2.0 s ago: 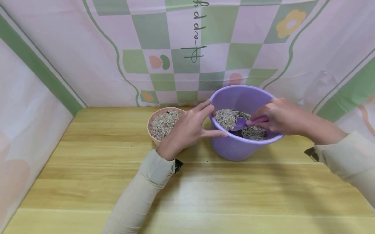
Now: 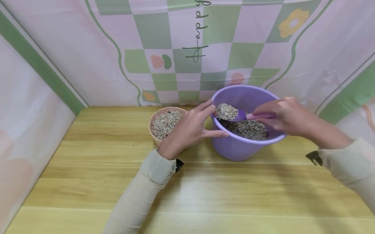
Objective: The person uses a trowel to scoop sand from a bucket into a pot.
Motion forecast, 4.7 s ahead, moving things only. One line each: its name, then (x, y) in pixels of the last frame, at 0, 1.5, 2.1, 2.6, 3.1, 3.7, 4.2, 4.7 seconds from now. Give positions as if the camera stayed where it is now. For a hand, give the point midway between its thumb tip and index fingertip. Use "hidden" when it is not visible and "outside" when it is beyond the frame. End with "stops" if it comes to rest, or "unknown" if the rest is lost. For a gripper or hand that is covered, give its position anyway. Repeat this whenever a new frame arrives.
purple trowel with pink handle: (245, 116) (253, 112) (256, 114) (261, 115) (258, 114) (248, 112) (231, 116) (209, 124)
left hand: (229, 127) (229, 128) (228, 128) (229, 127) (225, 124) (198, 123) (181, 125) (180, 125)
right hand: (259, 120) (273, 118) (279, 121) (285, 122) (285, 122) (276, 119) (255, 124) (228, 130)

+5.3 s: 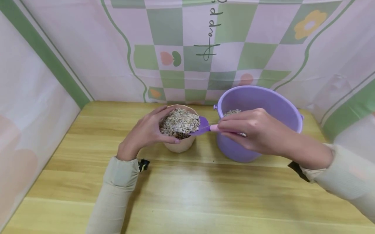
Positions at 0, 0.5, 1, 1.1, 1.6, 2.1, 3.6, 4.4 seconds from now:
purple trowel with pink handle: (209, 128) (205, 128) (206, 124) (206, 124) (206, 121) (205, 116) (197, 126) (190, 125)
right hand: (225, 132) (221, 131) (221, 129) (224, 128) (222, 125) (220, 118) (216, 132) (203, 129)

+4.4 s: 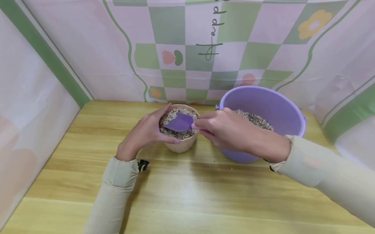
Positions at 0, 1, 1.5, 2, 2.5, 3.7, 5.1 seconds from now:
purple trowel with pink handle: (192, 125) (200, 123) (205, 123) (210, 130) (206, 135) (196, 127) (272, 117)
left hand: (183, 122) (183, 122) (183, 122) (182, 123) (183, 123) (182, 122) (217, 123)
right hand: (205, 130) (215, 128) (224, 129) (226, 136) (222, 139) (210, 131) (291, 122)

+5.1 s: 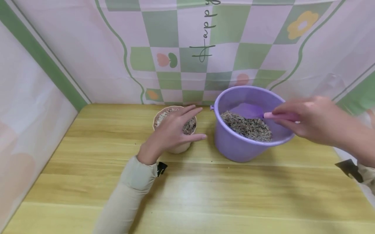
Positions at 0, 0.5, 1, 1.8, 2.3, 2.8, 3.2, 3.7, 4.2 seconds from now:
purple trowel with pink handle: (263, 116) (270, 126) (265, 129) (258, 129) (255, 126) (253, 121) (252, 119) (253, 118) (255, 117)
left hand: (211, 123) (230, 120) (236, 123) stops
right hand: (280, 120) (285, 130) (278, 133) (269, 133) (267, 129) (266, 125) (264, 124) (265, 123) (271, 121)

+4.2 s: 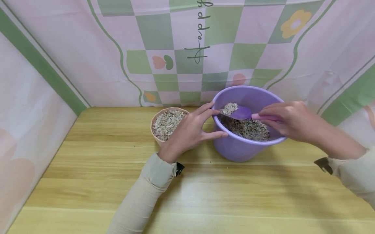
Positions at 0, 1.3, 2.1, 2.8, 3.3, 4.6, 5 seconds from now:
purple trowel with pink handle: (251, 116) (264, 113) (235, 110) (200, 116) (194, 118) (184, 116) (187, 115)
left hand: (231, 124) (228, 122) (185, 121) (177, 124) unknown
right hand: (266, 120) (285, 120) (257, 120) (214, 120) (208, 121) (199, 119) (199, 116)

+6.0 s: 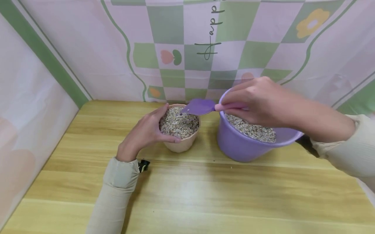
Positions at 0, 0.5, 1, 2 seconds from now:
purple trowel with pink handle: (214, 107) (255, 102) (267, 118) (261, 129)
right hand: (228, 114) (275, 109) (286, 123) (282, 126)

